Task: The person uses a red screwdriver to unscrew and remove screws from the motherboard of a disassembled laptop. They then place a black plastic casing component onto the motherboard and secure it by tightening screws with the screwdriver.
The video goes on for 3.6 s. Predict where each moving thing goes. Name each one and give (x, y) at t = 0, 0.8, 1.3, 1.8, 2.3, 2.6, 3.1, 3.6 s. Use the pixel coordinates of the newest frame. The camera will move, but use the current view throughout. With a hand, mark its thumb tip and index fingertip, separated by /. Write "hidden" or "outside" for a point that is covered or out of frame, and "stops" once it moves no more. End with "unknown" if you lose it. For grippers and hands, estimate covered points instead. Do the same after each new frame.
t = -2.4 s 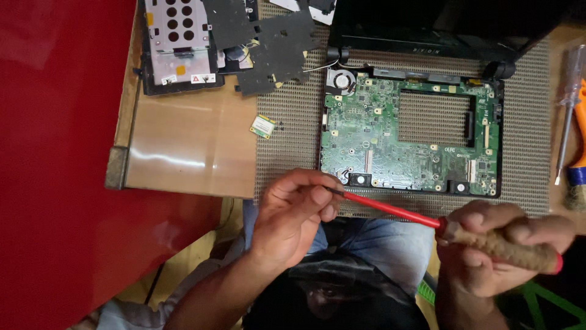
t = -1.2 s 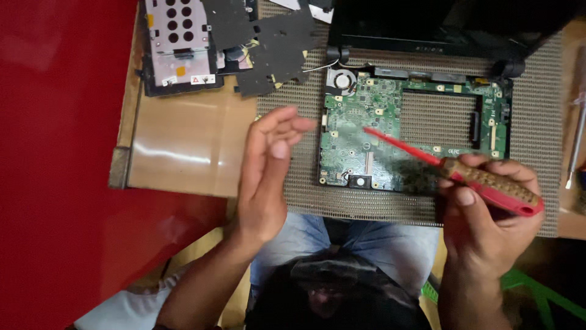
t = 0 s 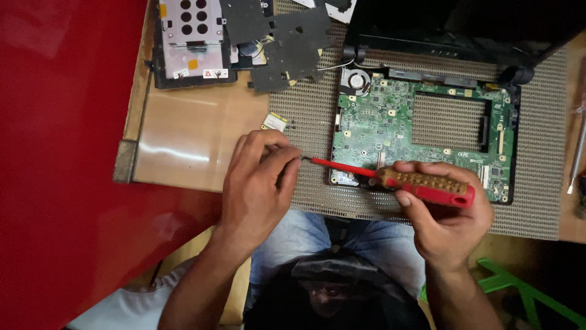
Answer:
red screwdriver with brown grip: (388, 178) (447, 190) (481, 198) (473, 197) stops
left hand: (297, 163)/(302, 155) (323, 183)/(315, 174) (352, 208)/(366, 200) (360, 202)/(367, 196) stops
right hand: (399, 196)/(425, 175) (471, 208)/(494, 185) (510, 213)/(537, 195) (503, 209)/(528, 196) stops

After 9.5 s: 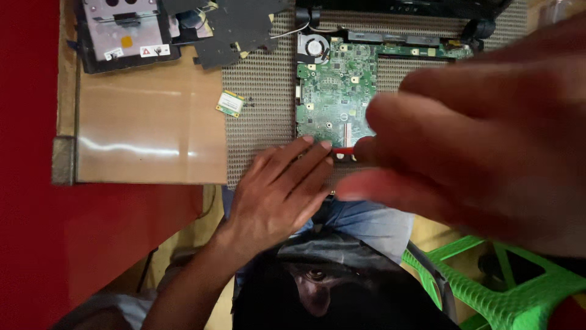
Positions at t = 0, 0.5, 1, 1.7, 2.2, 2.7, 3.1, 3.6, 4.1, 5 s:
red screwdriver with brown grip: (364, 151) (374, 152) (400, 155) (391, 141) (386, 122) (399, 109) (409, 97) (417, 115) (390, 120) (387, 146)
left hand: (331, 189)/(333, 167) (358, 156)/(342, 127) (354, 155)/(369, 135) (368, 160)/(361, 141) (325, 155)/(324, 124) (400, 192)/(411, 162) (411, 157)/(420, 94) (397, 157)/(439, 124) (454, 189)/(463, 124) (378, 153)/(370, 101)

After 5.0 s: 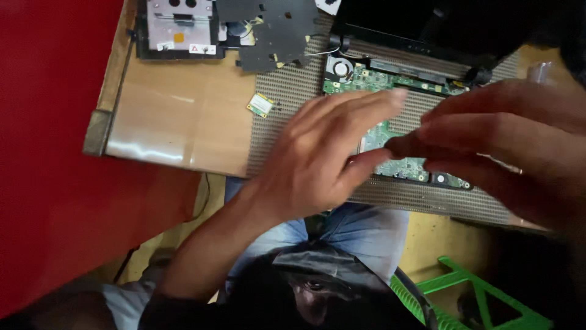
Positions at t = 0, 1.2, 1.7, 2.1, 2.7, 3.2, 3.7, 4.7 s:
red screwdriver with brown grip: (403, 147) (386, 136) (403, 131) (434, 151) (419, 150) (416, 148) (398, 159) (406, 154)
left hand: (391, 156)/(393, 108) (340, 179)/(329, 161) (338, 175)/(344, 157) (387, 176)/(394, 162) (382, 170)/(387, 166) (382, 169)/(387, 163) (381, 173)/(387, 164) (352, 168)/(358, 172)
right hand: (419, 178)/(422, 134) (379, 153)/(390, 140) (406, 147)/(401, 127) (438, 161)/(431, 142) (423, 154)/(425, 142) (417, 153)/(422, 138) (451, 151)/(426, 162) (415, 164)/(412, 149)

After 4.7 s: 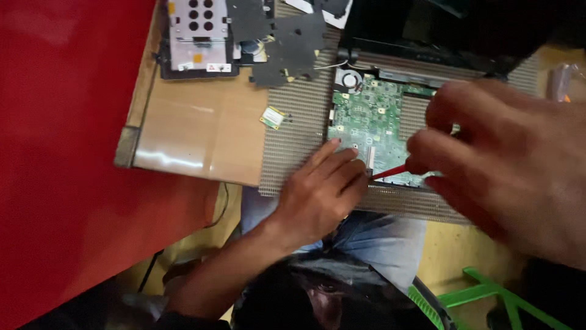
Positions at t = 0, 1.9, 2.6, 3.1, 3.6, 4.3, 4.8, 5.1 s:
red screwdriver with brown grip: (415, 166) (538, 147) (518, 138) stops
left hand: (362, 179)/(368, 183) (319, 292)/(320, 284) (315, 288)/(315, 285) unknown
right hand: (424, 176)/(420, 161) (529, 177)/(554, 158) (506, 169)/(537, 152) (508, 171)/(531, 158) (509, 173)/(537, 159) (519, 176)/(540, 166) stops

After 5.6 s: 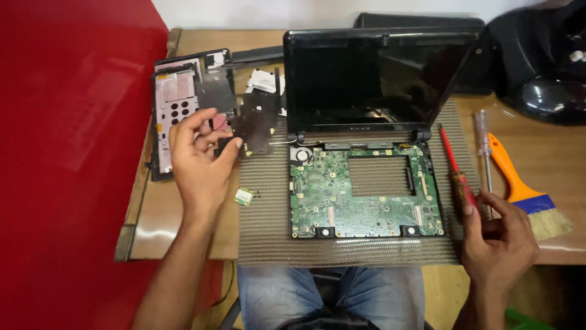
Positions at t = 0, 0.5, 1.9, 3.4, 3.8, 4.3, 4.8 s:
black plastic cover sheet with taped wire: (243, 112) (246, 131) (294, 101) (354, 196) (357, 197) (361, 207) (361, 205)
left hand: (238, 146)/(216, 119) (249, 164)/(195, 124) (271, 192)/(268, 183) (358, 238)/(357, 230) (372, 250)/(352, 226) (333, 234)/(326, 207) (310, 228)/(310, 209)
right hand: (474, 210)/(487, 198) (476, 210)/(488, 198) (476, 205)/(490, 194) (510, 221)/(508, 194) (418, 237)/(432, 199) (429, 231)/(432, 222) (429, 219)/(431, 206)

